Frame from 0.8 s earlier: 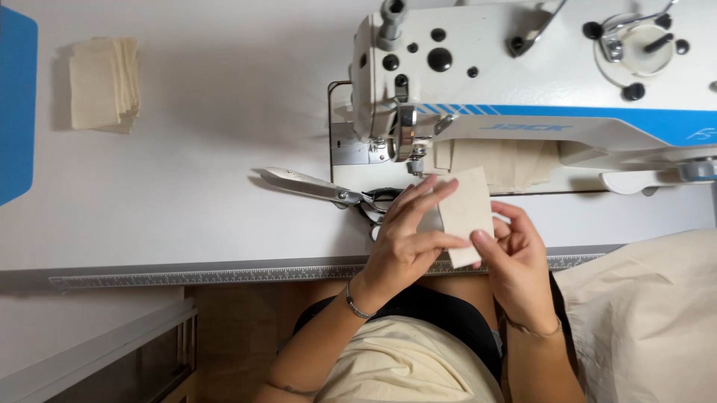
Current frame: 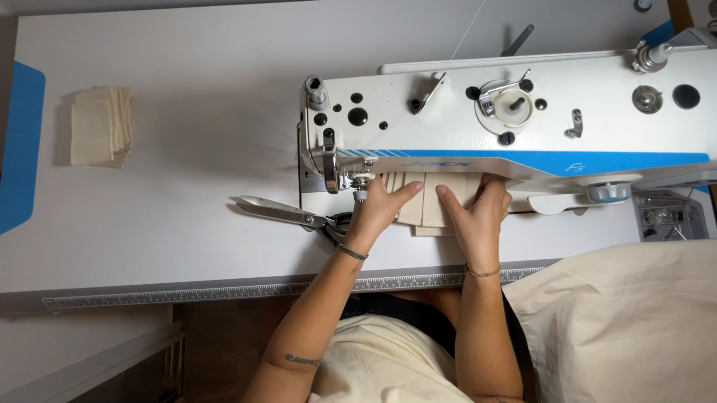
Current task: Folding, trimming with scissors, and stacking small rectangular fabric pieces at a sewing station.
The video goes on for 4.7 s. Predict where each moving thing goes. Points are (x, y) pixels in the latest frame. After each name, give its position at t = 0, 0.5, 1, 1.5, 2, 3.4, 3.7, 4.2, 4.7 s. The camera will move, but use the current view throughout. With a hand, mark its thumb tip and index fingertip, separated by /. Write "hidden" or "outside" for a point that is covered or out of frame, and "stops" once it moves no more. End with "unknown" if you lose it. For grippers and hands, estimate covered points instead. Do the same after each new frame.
thick bundle of folded cream fabric pieces: (435, 199) (445, 222) (441, 246) (473, 237) (439, 237) (441, 252) (345, 282) (199, 236) (245, 219)
left hand: (419, 193)/(389, 172) (446, 253)/(391, 178) (433, 298)/(406, 190) (380, 221)/(385, 209) (372, 249)/(405, 191) (444, 337)/(405, 213) (365, 326)/(308, 251) (190, 235)/(160, 203) (64, 136)/(42, 135)
right hand: (442, 190)/(477, 185) (440, 246)/(495, 193) (451, 276)/(468, 207) (470, 243)/(486, 225) (433, 258)/(446, 231) (431, 260)/(435, 227) (344, 295)/(351, 250) (202, 257)/(212, 205) (221, 241)/(233, 206)

